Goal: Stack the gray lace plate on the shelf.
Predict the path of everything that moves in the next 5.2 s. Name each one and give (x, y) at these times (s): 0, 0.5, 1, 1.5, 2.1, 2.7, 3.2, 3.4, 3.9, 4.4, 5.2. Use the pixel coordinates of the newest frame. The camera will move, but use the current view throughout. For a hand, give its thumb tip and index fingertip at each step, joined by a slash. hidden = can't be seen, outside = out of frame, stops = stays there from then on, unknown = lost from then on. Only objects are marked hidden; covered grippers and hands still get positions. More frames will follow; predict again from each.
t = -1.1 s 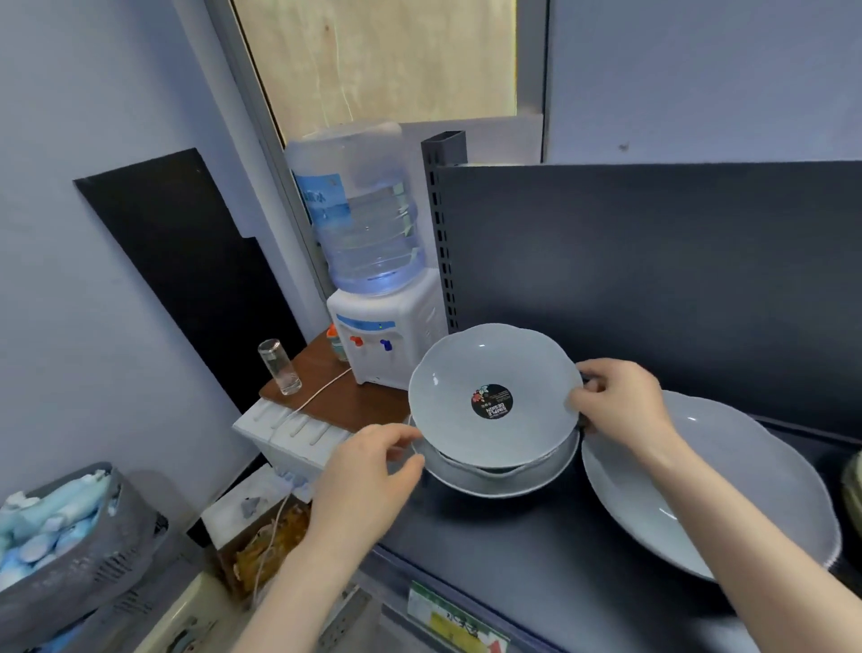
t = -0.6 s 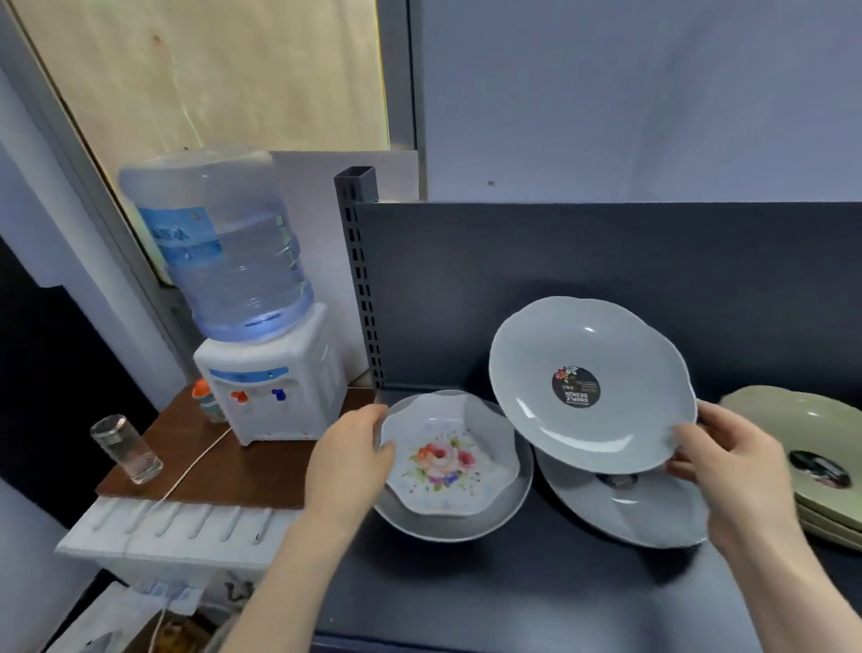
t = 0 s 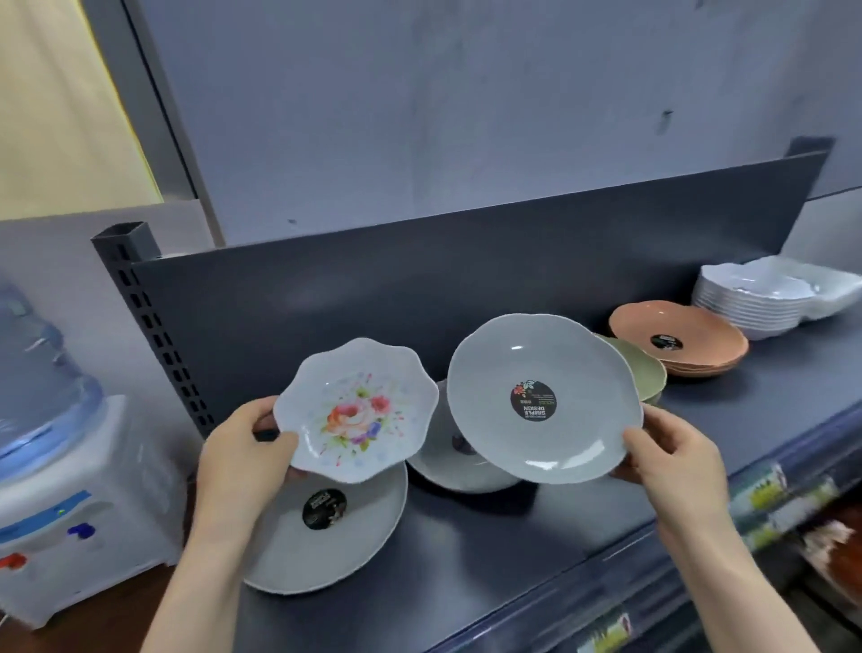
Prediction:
gray scalloped plate with black sticker: (543, 399) (740, 411) outside outside outside (852, 244) (806, 242) (777, 259) (734, 316) (663, 437) (496, 391)
white floral scalloped dish: (356, 411) (538, 377) (740, 364) (788, 323) (764, 279) (761, 278) (751, 281) stops
left hand: (283, 441)/(295, 405) (493, 391)/(488, 359) (712, 376)/(706, 345) (774, 343)/(759, 315) (755, 291)/(733, 267) (762, 285)/(742, 287) (761, 286)/(728, 274) (772, 311)/(743, 297) (773, 414)/(732, 398) (708, 642)/(645, 610) (425, 481)/(406, 455)
right hand: (623, 434)/(613, 402) outside/(859, 429) outside outside outside outside outside/(850, 239) (829, 267)/(812, 253) (783, 315)/(765, 300) (731, 420)/(703, 396) (564, 380)/(550, 358)

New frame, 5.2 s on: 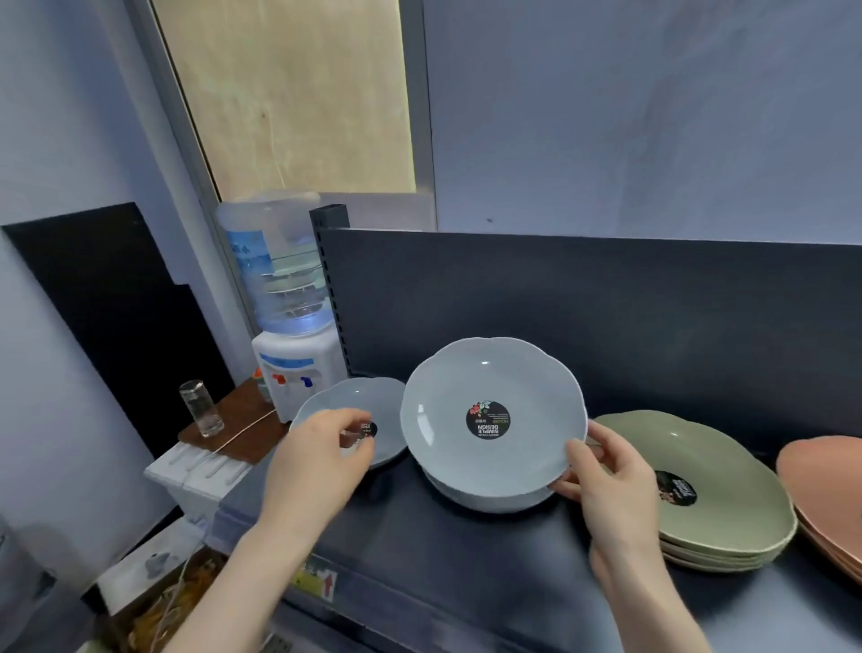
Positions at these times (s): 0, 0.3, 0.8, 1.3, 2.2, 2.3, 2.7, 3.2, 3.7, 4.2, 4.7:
gray scalloped plate with black sticker: (493, 416) (487, 400) (509, 390) (499, 452) (495, 454) (495, 454) (495, 454) hidden hidden hidden hidden
gray scalloped plate with black sticker: (356, 420) (356, 420) (356, 420) (356, 420) (352, 389) (366, 383) (464, 429) (498, 444) (511, 432) stops
left hand: (364, 434)/(371, 411) (355, 423)/(357, 404) (333, 393)/(340, 376) (328, 389)/(334, 372) (292, 390)/(305, 364) (306, 388)/(318, 361) (408, 409)/(421, 393) (430, 440)/(453, 425) (451, 430)/(468, 411) (454, 426)/(452, 397) (666, 498)/(697, 474)
right hand: (569, 447)/(568, 417) (555, 427)/(551, 401) (589, 383)/(561, 359) (547, 397)/(533, 402) (511, 393)/(498, 384) (520, 399)/(509, 387) (611, 469)/(603, 448) (638, 555)/(626, 520) (657, 530)/(651, 502) (763, 556)/(737, 529) outside

